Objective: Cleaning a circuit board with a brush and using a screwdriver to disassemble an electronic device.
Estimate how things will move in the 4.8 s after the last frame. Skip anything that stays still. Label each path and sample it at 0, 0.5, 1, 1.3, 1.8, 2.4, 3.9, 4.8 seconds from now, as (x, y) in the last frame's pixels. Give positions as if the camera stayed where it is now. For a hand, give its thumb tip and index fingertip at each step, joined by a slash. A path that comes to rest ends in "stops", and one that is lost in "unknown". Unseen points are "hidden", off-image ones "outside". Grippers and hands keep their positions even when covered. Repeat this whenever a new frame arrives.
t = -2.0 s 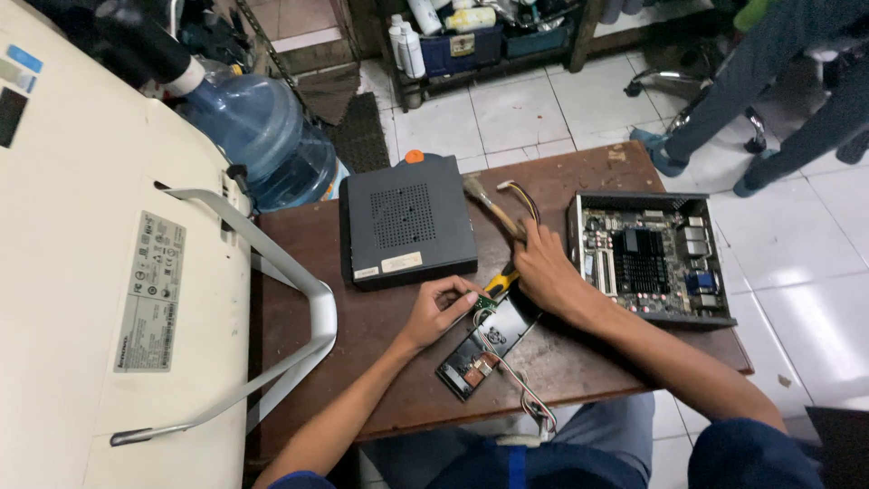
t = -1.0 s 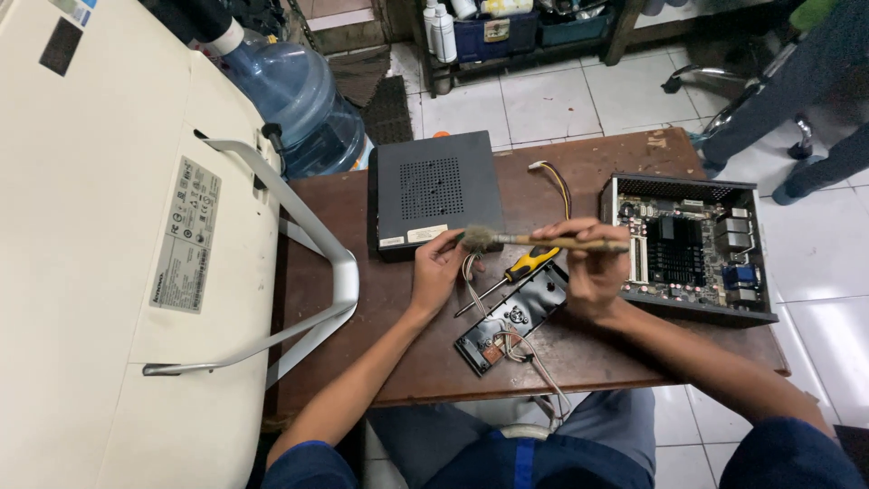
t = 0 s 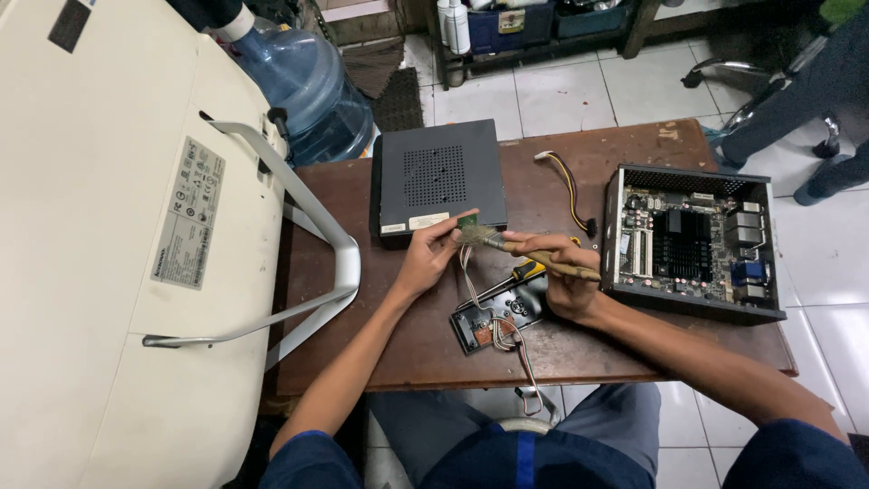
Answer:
wooden-handled paintbrush: (530, 253) (526, 270) (530, 259) (529, 273) (533, 260) (529, 270) (536, 274) (541, 266)
left hand: (462, 228)/(473, 210) (464, 233)/(472, 207) (461, 234)/(467, 217) (469, 233)/(475, 212) (467, 231)/(472, 212) (467, 234)/(473, 207) (468, 235)/(477, 209) (483, 255)/(481, 215)
right hand: (551, 261)/(552, 257) (544, 284)/(547, 285) (546, 281)/(545, 283) (548, 290)/(543, 296) (553, 286)/(544, 284) (550, 295)/(542, 295) (542, 279)/(558, 291) (580, 293)/(557, 277)

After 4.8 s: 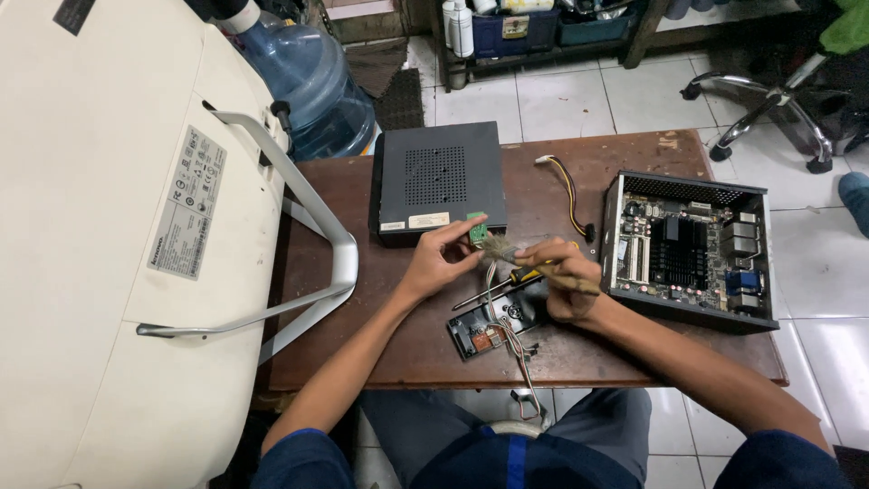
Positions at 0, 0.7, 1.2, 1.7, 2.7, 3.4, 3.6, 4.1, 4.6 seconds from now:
wooden-handled paintbrush: (540, 268) (552, 256) (559, 253) (552, 254) (535, 262) (546, 245) (539, 261) (534, 271) (529, 267)
left hand: (483, 255)/(482, 215) (484, 249)/(481, 212) (469, 239)/(472, 225) (488, 254)/(476, 224) (496, 260)/(486, 214) (484, 248)/(473, 207) (481, 248)/(473, 205) (480, 241)/(481, 204) (471, 231)/(478, 204)
right hand: (579, 295)/(557, 279) (569, 262)/(570, 269) (585, 254)/(583, 258) (570, 259)/(576, 255) (540, 264)/(546, 269) (553, 251)/(564, 255) (547, 263)/(555, 277) (540, 277)/(547, 286) (543, 284)/(544, 285)

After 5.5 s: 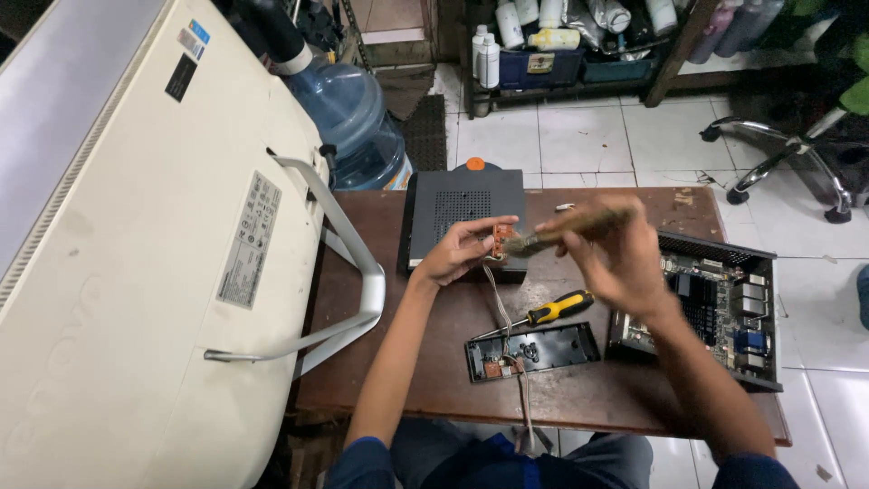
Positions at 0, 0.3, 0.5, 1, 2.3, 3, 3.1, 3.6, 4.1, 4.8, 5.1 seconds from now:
wooden-handled paintbrush: (568, 232) (581, 198) (584, 185) (564, 208) (572, 189) (570, 190) (571, 191) (574, 175) (579, 171) (569, 177) (559, 178)
small circuit board with wires: (501, 240) (507, 234) (509, 232) (513, 230) (502, 225) (499, 226) (503, 222) (503, 228) (505, 229) (505, 225) (505, 221)
black plastic front panel: (532, 350) (531, 342) (525, 319) stops
left hand: (496, 238)/(512, 218) (503, 234)/(525, 211) (499, 235)/(523, 213) (509, 238)/(533, 220) (498, 234)/(520, 220) (497, 233)/(519, 218) (498, 227)/(517, 211) stops
right hand: (570, 233)/(588, 213) (584, 197)/(595, 172) (585, 190)/(603, 161) (569, 213)/(578, 187) (578, 193)/(593, 166) (574, 187)/(592, 165) (576, 188)/(591, 163) (580, 170)/(600, 145) (581, 165)/(601, 137) (571, 172)/(580, 147) (562, 171)/(571, 148)

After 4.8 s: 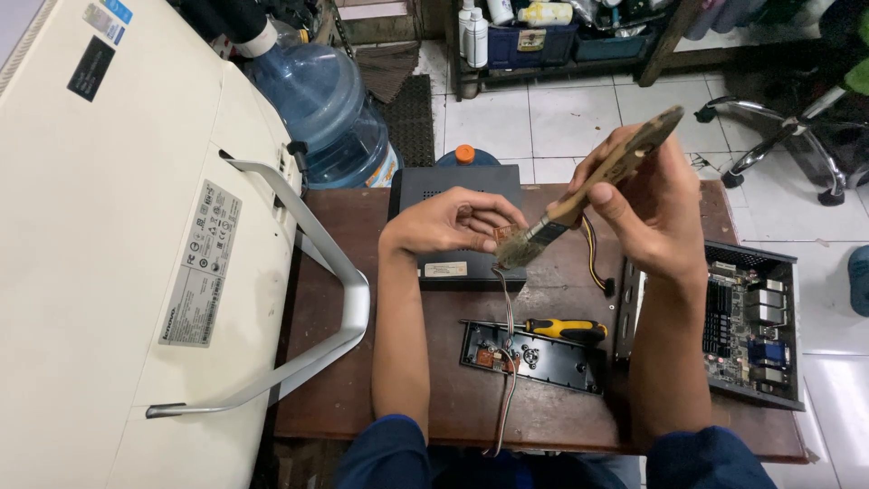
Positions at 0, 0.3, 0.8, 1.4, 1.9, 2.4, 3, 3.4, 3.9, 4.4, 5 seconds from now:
wooden-handled paintbrush: (587, 194) (574, 194) (572, 203) (578, 207) (573, 202) (609, 194) (554, 203) (483, 300) (479, 312) (543, 241) (605, 338)
small circuit board with wires: (505, 242) (505, 236) (505, 237) (505, 238) (505, 231) (502, 230) (505, 244) (502, 259) (498, 273) (499, 217) (489, 181)
left hand: (503, 251)/(526, 231) (503, 249)/(525, 224) (501, 251)/(523, 227) (502, 245)/(521, 223) (500, 243)/(519, 222) (501, 241)/(517, 220) (496, 253)/(521, 226) (496, 269)/(527, 243) (489, 281)/(520, 259) (488, 221)/(525, 180) (482, 178)/(511, 138)
right hand: (591, 190)/(600, 156) (578, 188)/(588, 158) (580, 195)/(588, 168) (585, 204)/(590, 170) (581, 198)/(589, 165) (620, 189)/(641, 157) (559, 238)/(566, 228) (506, 325)/(517, 313) (506, 330)/(509, 319) (567, 250)/(557, 253) (563, 220)/(570, 226)

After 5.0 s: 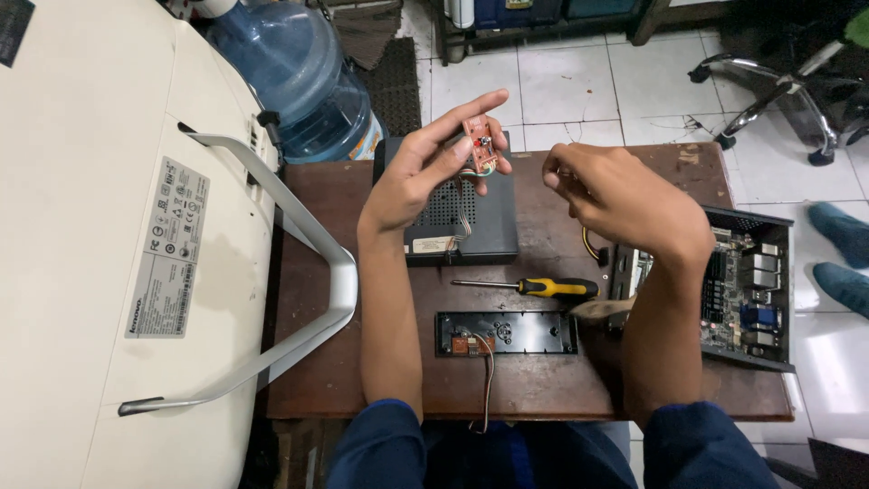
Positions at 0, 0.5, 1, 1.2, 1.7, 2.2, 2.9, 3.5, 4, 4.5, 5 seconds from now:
wooden-handled paintbrush: (602, 308) (619, 326) (624, 332) (633, 307) (693, 206) (672, 143) (688, 141) (659, 157) (646, 184) (647, 198) (655, 216)
small circuit board with wires: (479, 145) (483, 178) (487, 190) (490, 194) (509, 205) (514, 206) (507, 197) (493, 147) (463, 113) (470, 110) (469, 103)
left hand: (472, 142)/(503, 97) (473, 184)/(511, 137) (475, 197)/(520, 149) (480, 202)/(525, 154) (497, 210)/(541, 167) (506, 206)/(540, 172) (499, 198)/(529, 188) (489, 162)/(512, 111) (484, 132)/(469, 104) (490, 125)/(466, 94) (485, 119)/(460, 97)
right hand: (559, 186)/(566, 193) (611, 322)/(593, 276) (645, 332)/(620, 327) (654, 314)/(643, 300) (613, 247)/(636, 200) (589, 166)/(611, 137) (599, 150)/(619, 130) (572, 174)/(588, 153) (556, 175)/(575, 168) (559, 197)/(570, 192) (585, 181)/(597, 177)

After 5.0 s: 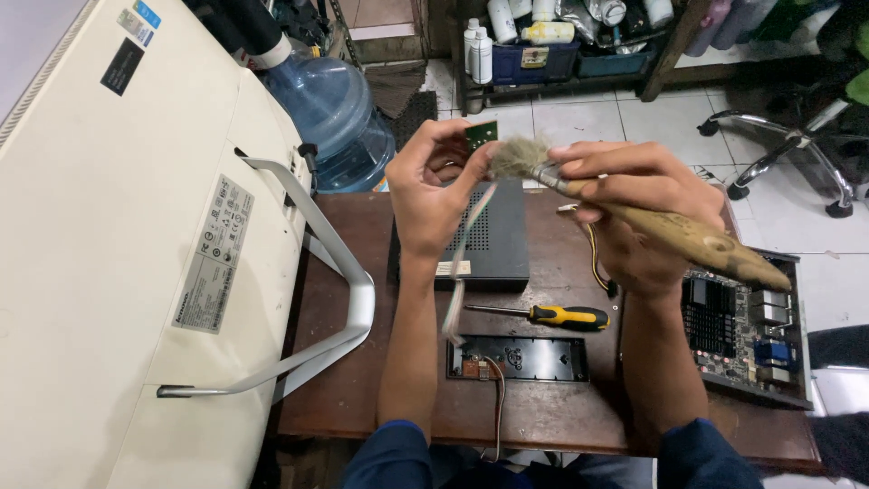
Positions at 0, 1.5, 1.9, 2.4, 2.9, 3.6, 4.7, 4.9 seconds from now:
wooden-handled paintbrush: (631, 213) (602, 193) (603, 198) (563, 186) (522, 211) (541, 200) (682, 162) (630, 183)
small circuit board with wires: (482, 136) (449, 129) (445, 129) (430, 122) (451, 130) hidden (474, 190) (484, 193)
left hand: (495, 150)/(475, 132) (485, 149)/(456, 98) (473, 138)/(453, 84) (446, 131)/(430, 83) (480, 132)/(461, 90) (487, 155)/(492, 171) (483, 147)/(503, 112) (508, 162)/(527, 150)
right hand: (579, 196)/(589, 192) (543, 189)/(558, 185) (547, 195)/(555, 190) (558, 199)/(547, 204) (505, 228)/(514, 227) (525, 231)/(521, 220) (624, 151)/(635, 144) (577, 178)/(579, 167)

